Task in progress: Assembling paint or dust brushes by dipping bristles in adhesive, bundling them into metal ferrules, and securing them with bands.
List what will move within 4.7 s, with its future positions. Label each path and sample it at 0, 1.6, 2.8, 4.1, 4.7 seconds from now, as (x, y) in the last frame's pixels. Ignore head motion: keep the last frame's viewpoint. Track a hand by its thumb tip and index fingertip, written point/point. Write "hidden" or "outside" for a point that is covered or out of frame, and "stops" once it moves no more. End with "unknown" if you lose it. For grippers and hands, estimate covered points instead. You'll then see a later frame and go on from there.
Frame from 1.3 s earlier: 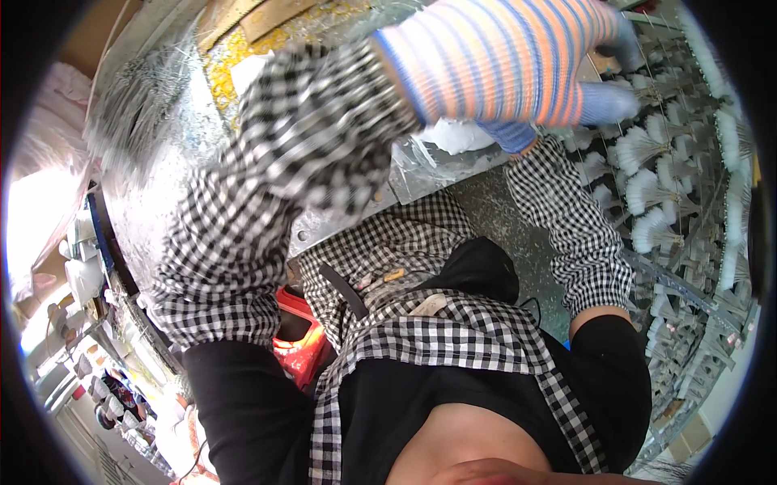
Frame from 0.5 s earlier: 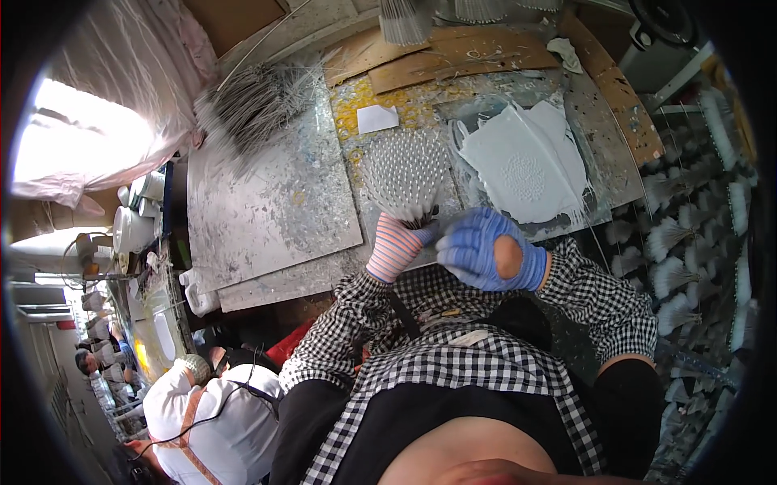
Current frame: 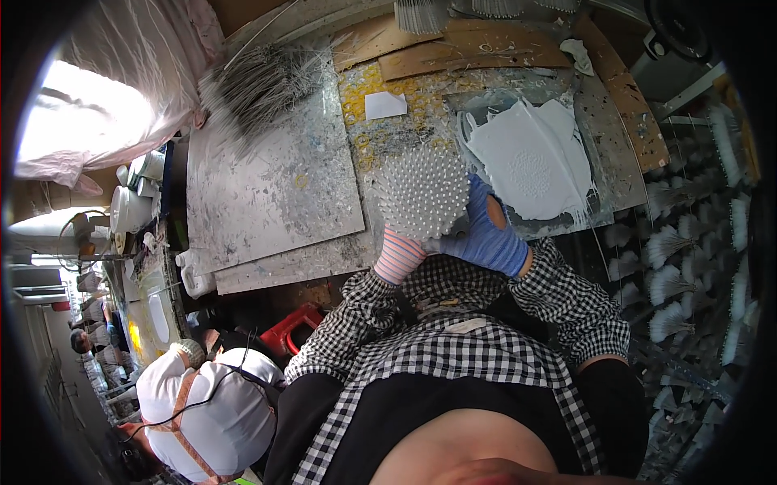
gray bristle bundle with yellow band: (424, 196) (418, 175) (519, 157) (520, 111) (303, 122)
left hand: (432, 220)/(443, 195) (415, 153)/(428, 140) (565, 127)/(554, 105) (525, 150)/(514, 131) (299, 105)/(293, 99)
right hand: (429, 242)/(440, 180) (521, 169)/(511, 128) (532, 169)/(539, 156) (561, 167)/(562, 151) (282, 20)/outside

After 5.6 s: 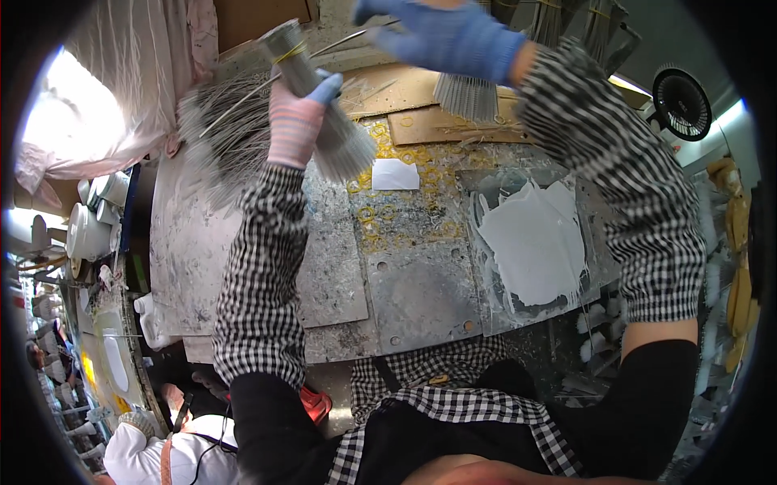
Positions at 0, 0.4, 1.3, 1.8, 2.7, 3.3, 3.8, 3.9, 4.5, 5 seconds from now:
gray bristle bundle with yellow band: (316, 103) (386, 66) (384, 65) (383, 92) stops
unbanded gray bristle bundle: hidden hidden hidden hidden hidden (227, 182) (227, 176) (229, 181) (236, 239) (242, 271)
left hand: (343, 76)/(325, 72) (408, 41)/(394, 34) (423, 55)/(395, 24) (404, 92)/(382, 60) (219, 205)/(216, 166) (199, 202)/(213, 163) (210, 186)/(218, 157) (211, 195)/(220, 169) (225, 255)/(231, 214) (238, 290)/(237, 252)
right hand: (379, 31)/(376, 23) (475, 184)/(470, 167) (260, 105)/(269, 84) (242, 154)/(247, 120) (208, 156)/(193, 116) (218, 138)/(215, 102) (222, 130)/(217, 100) (222, 133)/(216, 103) (217, 177)/(200, 150) (217, 177)/(201, 148)

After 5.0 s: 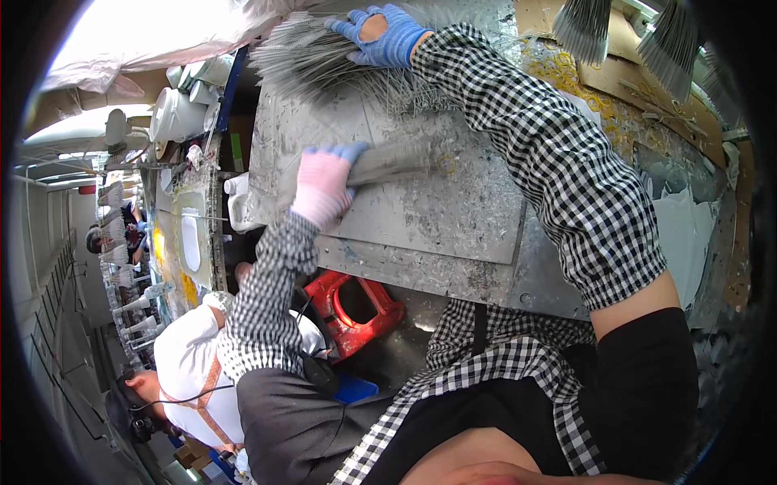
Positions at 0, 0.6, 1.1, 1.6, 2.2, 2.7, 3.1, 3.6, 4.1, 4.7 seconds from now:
unbanded gray bristle bundle: (362, 166) (355, 197) (307, 175) (369, 169) (406, 253) (461, 300) (482, 308) (512, 312) (489, 328) (483, 328)
single gray bristle: hidden hidden hidden hidden hidden (503, 283) (510, 304) hidden hidden hidden
left hand: (351, 187)/(361, 145) (344, 208)/(353, 179) (333, 194)/(326, 159) (422, 183)/(407, 154) (420, 270)/(427, 225) (473, 308)/(484, 279) (498, 318)/(504, 294) (525, 324)/(529, 305) (493, 345)/(499, 322) (488, 343)/(505, 321)
right hand: (347, 59)/(327, 26) (389, 126)/(375, 99) (410, 192)/(406, 138) (419, 255)/(431, 166) (525, 250)/(505, 222) (541, 316)/(534, 298) (522, 341)/(514, 337) (630, 248)/(621, 217) (542, 290)/(526, 262) (692, 177)/(681, 150)

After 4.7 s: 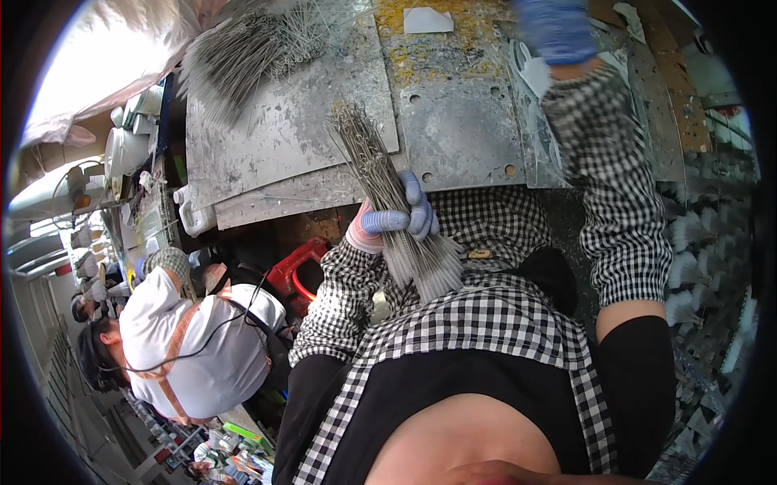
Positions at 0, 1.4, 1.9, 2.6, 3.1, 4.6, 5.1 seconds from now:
unbanded gray bristle bundle: (392, 204) (335, 149) (305, 182) (269, 191) (301, 257) (409, 82) (469, 169)
left hand: (403, 220)/(417, 194) (268, 133)/(272, 124) (243, 187)/(249, 181) (216, 208)/(219, 197) (330, 247)/(320, 224) (457, 71)/(430, 39) (456, 153)/(463, 110)
right hand: outside (452, 85)/(444, 56) (381, 181)/(389, 165) (507, 89)/(493, 89) (438, 203)/(444, 198) (453, 160)/(458, 32) (464, 175)/(467, 121)

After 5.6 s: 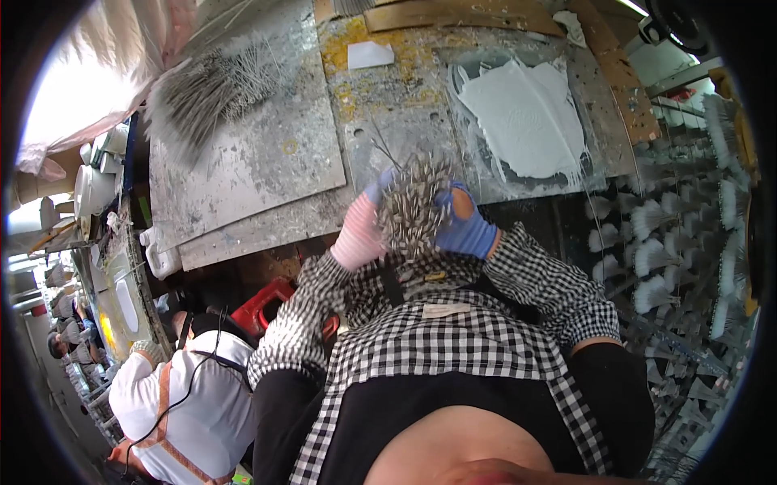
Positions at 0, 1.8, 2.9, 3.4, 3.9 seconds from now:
unbanded gray bristle bundle: (415, 204) (421, 211) (466, 226) (431, 146) (408, 159)
left hand: (410, 236)/(402, 191) (446, 286)/(412, 243) (474, 275)/(510, 148) (464, 127)/(451, 96) (421, 113)/(426, 97)
right hand: (410, 248)/(401, 194) (421, 271)/(414, 246) (441, 210)/(422, 162) (330, 153)/(297, 88) (320, 159)/(240, 24)

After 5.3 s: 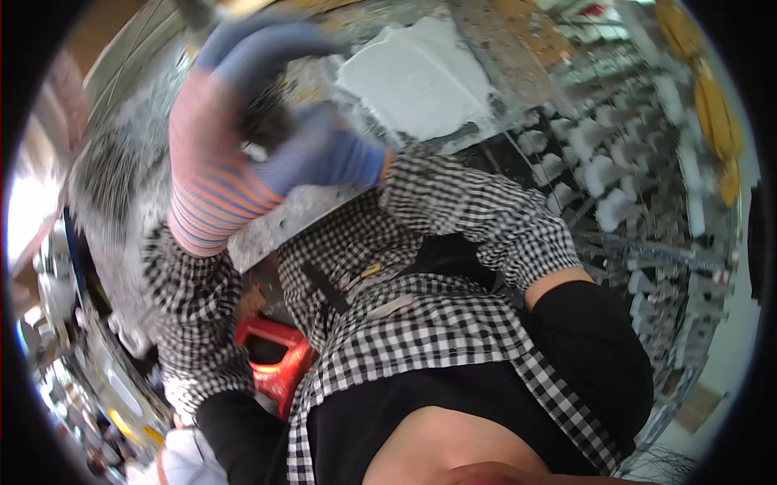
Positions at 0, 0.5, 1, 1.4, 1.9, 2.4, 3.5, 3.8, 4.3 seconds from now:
unbanded gray bristle bundle: (267, 121) (341, 97) (424, 81) (418, 81) (426, 77) (425, 86) (238, 183) (240, 194) (190, 168)
left hand: (324, 100)/(330, 44) (328, 105)/(345, 64) (367, 81)/(378, 59) (459, 34)/(451, 29) (476, 35)/(469, 30) (473, 49)/(470, 44) (280, 199)/(285, 181) (262, 202)/(248, 181) (213, 130)/(210, 132)
right hand: (273, 138)/(264, 135) (289, 159)/(287, 133) (392, 94)/(401, 63) (413, 68)/(438, 47) (407, 85)/(422, 57) (401, 90)/(421, 60) (282, 128)/(273, 122) (249, 136)/(245, 133) (240, 102)/(230, 115)

